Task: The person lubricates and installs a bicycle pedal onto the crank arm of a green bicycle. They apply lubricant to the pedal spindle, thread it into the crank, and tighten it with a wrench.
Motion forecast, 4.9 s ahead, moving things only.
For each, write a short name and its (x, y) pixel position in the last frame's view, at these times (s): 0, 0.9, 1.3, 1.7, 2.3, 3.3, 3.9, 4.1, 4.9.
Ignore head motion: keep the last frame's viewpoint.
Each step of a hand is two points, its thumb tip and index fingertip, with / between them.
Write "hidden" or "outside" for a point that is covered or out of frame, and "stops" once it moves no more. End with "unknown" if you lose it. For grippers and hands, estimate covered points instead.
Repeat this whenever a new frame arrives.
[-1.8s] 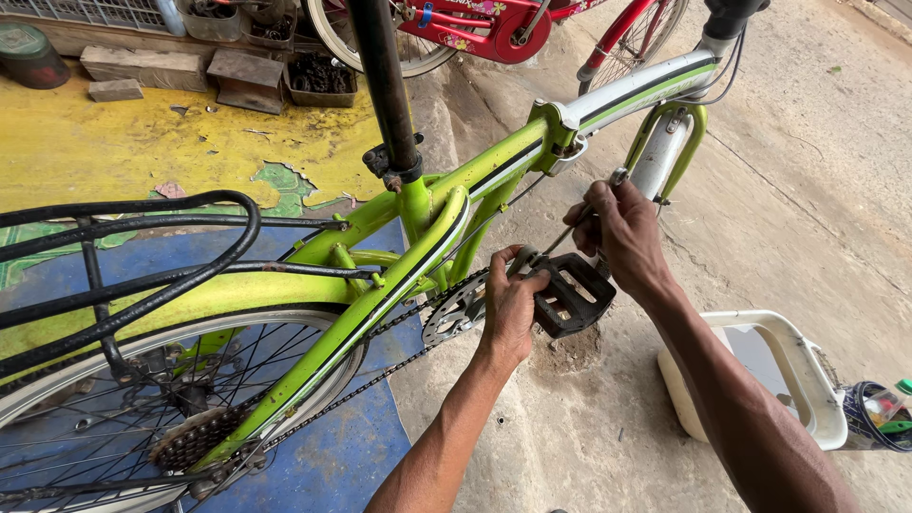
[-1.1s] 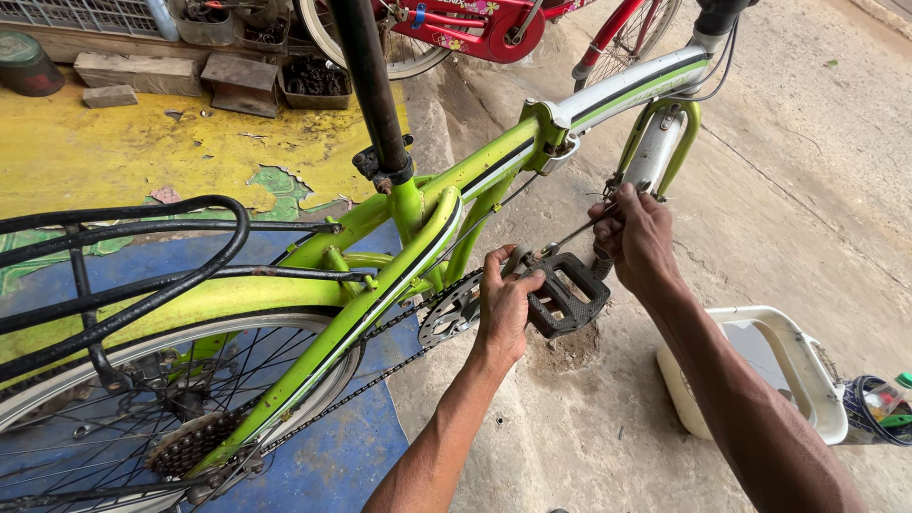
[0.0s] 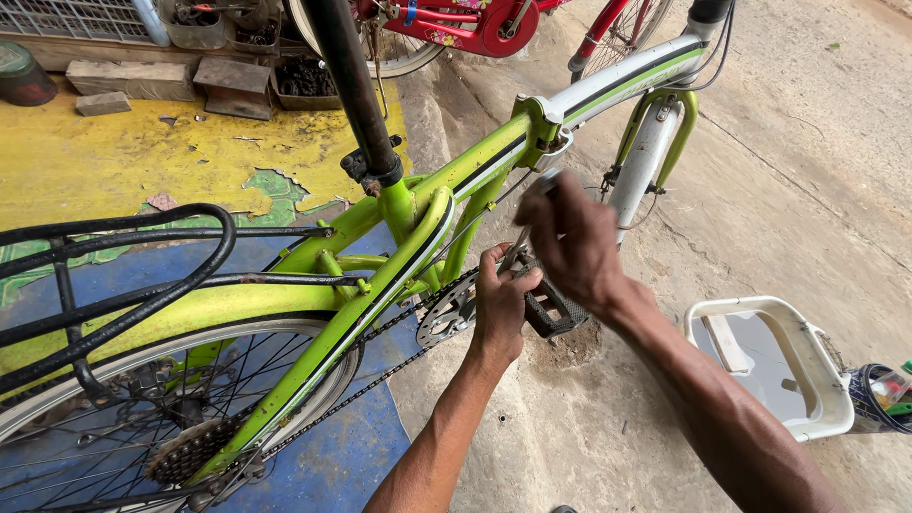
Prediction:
black bicycle pedal: (553, 308) (562, 295) (559, 296) (561, 295) (559, 295) (563, 292) stops
metal combination wrench: (526, 228) (568, 218) (571, 201) (582, 220) (573, 220) (591, 211) (573, 212) (570, 222) (582, 212)
right hand: (541, 194)/(536, 209) (584, 180)/(574, 197) (590, 160)/(579, 179) (612, 180)/(601, 193) (588, 186)/(582, 202) (617, 168)/(607, 182) (596, 175)/(585, 190) (589, 178)/(579, 192) (614, 167)/(603, 182)

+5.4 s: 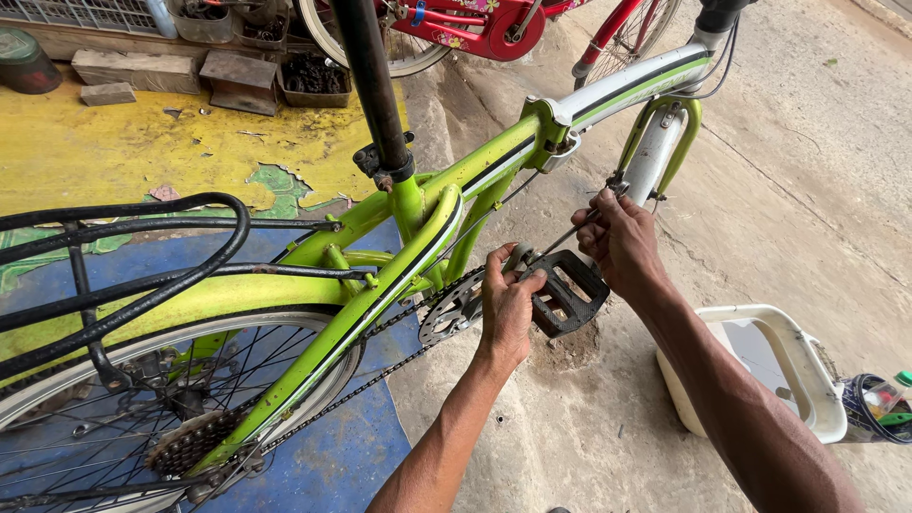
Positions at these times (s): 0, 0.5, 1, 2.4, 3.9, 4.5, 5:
black bicycle pedal: (567, 294) (552, 322) (567, 296) (568, 293) (568, 295) (555, 311) (567, 295)
metal combination wrench: (577, 227) (508, 236) (577, 219) (584, 220) (601, 215) (544, 237) (584, 229)
right hand: (608, 187)/(597, 200) (516, 231)/(524, 239) (595, 183)/(589, 196) (603, 189)/(594, 204) (639, 177)/(624, 188) (551, 224)/(551, 232) (613, 195)/(602, 207)

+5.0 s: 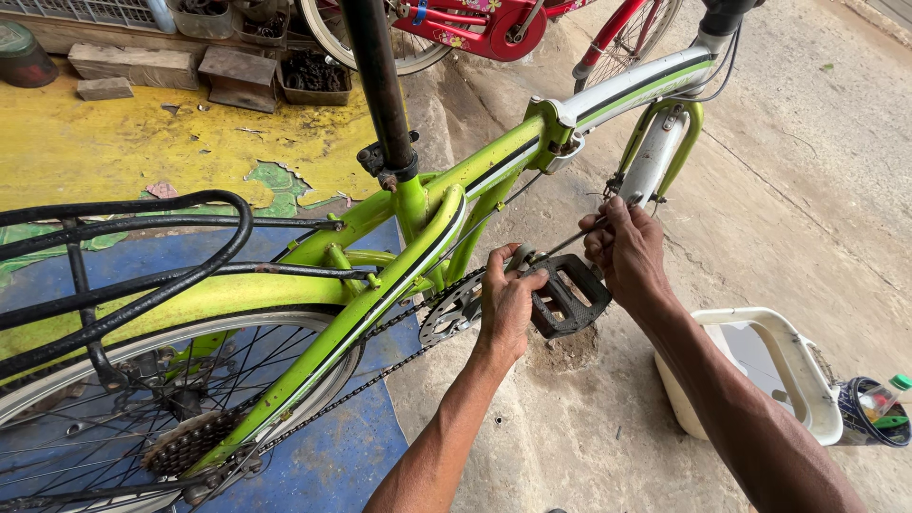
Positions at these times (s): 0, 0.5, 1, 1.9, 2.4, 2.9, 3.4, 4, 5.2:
black bicycle pedal: (569, 296) (566, 297) (554, 307) (566, 298) (569, 293) (561, 302) (571, 295) (565, 302) (573, 295)
metal combination wrench: (586, 231) (599, 232) (555, 240) (583, 242) (597, 222) (557, 234) (586, 234) (570, 235) (601, 224)
right hand: (615, 197)/(604, 209) (635, 206)/(623, 214) (562, 220)/(561, 229) (617, 219)/(606, 224) (631, 190)/(617, 200) (569, 204)/(565, 219) (624, 202)/(613, 210) (583, 212)/(576, 222) (629, 203)/(622, 209)

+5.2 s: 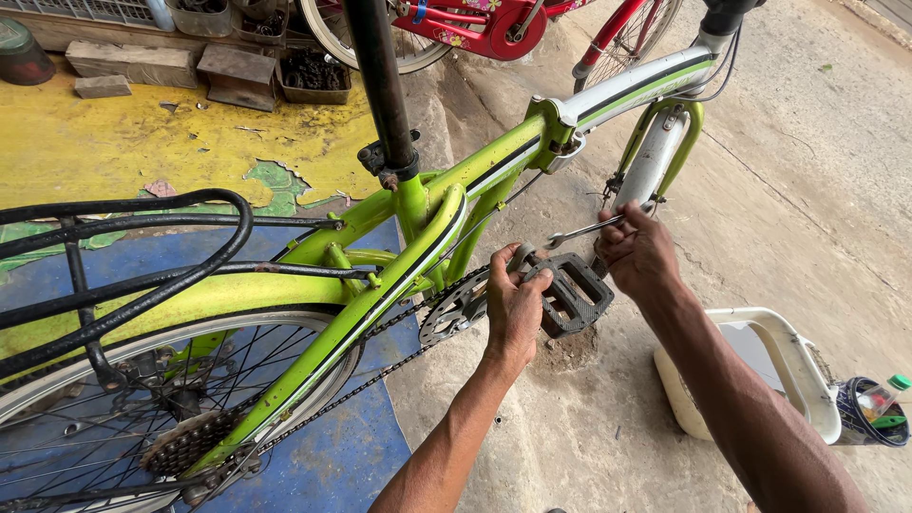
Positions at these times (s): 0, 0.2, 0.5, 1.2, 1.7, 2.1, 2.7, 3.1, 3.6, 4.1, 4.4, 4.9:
black bicycle pedal: (573, 295) (574, 295) (573, 299) (541, 316) (546, 323) (553, 324) (553, 321) (552, 320) (554, 309) (553, 299) stops
metal combination wrench: (601, 224) (610, 223) (609, 224) (608, 250) (578, 293) (581, 293) (582, 288) (581, 288) (587, 274) (583, 256) (583, 252) (577, 247)
left hand: (545, 274)/(523, 247) (548, 275)/(524, 245) (548, 279)/(519, 248) (544, 298)/(522, 280) (534, 298)/(532, 286) (530, 287)/(535, 288) (524, 290)/(541, 280) (528, 289)/(537, 287) (526, 275)/(522, 263) (520, 266)/(524, 260) (520, 262)/(524, 256) (524, 262)/(528, 253)
right hand: (630, 203)/(622, 208) (650, 194)/(636, 204) (646, 194)/(632, 205) (625, 213)/(605, 225) (552, 311)/(568, 315) (556, 311)/(570, 315) (555, 307)/(568, 310) (555, 307)/(566, 310) (557, 288)/(564, 296) (553, 273)/(565, 284) (552, 270)/(565, 281) (549, 268)/(570, 278)

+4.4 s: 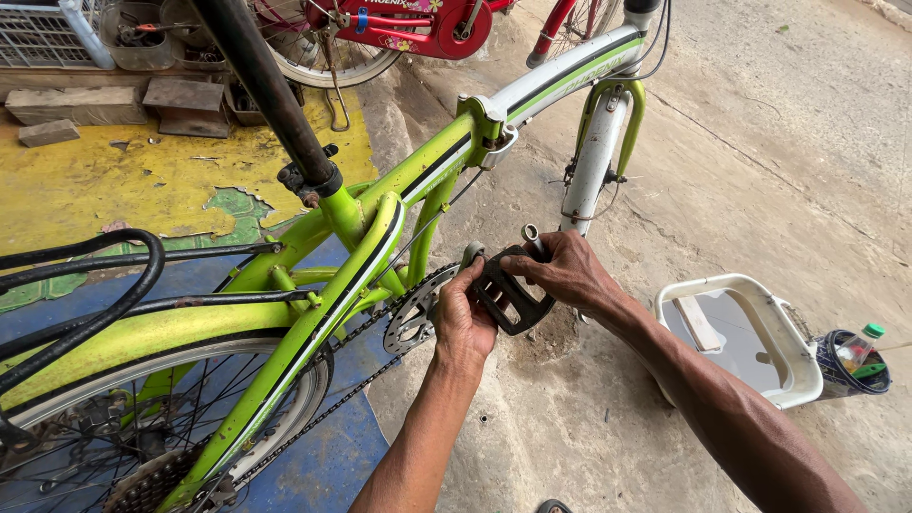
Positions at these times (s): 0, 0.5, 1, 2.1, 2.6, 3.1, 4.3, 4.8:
metal combination wrench: (536, 244) (528, 239) (571, 292) (575, 315) (575, 302) (572, 293) (556, 288) (557, 289)
right hand: (507, 265)/(523, 274) (503, 263)/(527, 271) (524, 310)/(543, 301) (530, 295)/(544, 307) (527, 289)/(541, 296) (527, 293)/(542, 296) (521, 298)/(540, 297) (522, 300)/(542, 298)

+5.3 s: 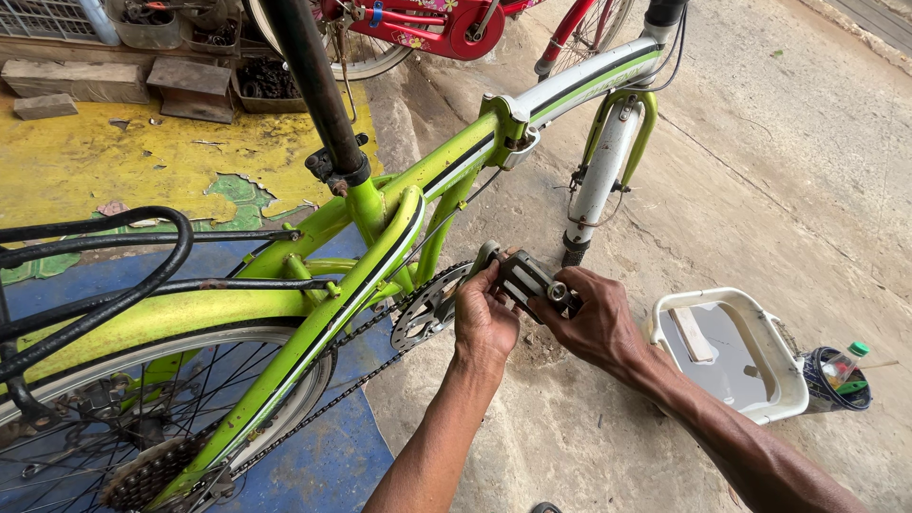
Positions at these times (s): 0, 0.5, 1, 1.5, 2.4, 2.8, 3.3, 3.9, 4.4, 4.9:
metal combination wrench: (566, 301) (579, 314) (581, 310) (583, 310) (583, 310) (579, 316) (563, 301) (569, 330) (574, 328) (579, 324)
left hand: (491, 264)/(498, 254) (490, 264)/(501, 252) (491, 263)/(503, 256) (491, 261)/(501, 252) (493, 260)/(504, 253) (488, 263)/(502, 252) (510, 281)/(508, 265) (513, 277)/(504, 262) (483, 268)/(501, 249) (492, 262)/(494, 251)
right hand: (536, 304)/(553, 298) (545, 316)/(546, 299) (547, 315)/(548, 297) (550, 318)/(545, 289) (551, 317)/(542, 286) (549, 321)/(543, 293) (539, 304)/(550, 297) (544, 287)/(552, 308) (550, 280)/(562, 299) (550, 283)/(561, 303)

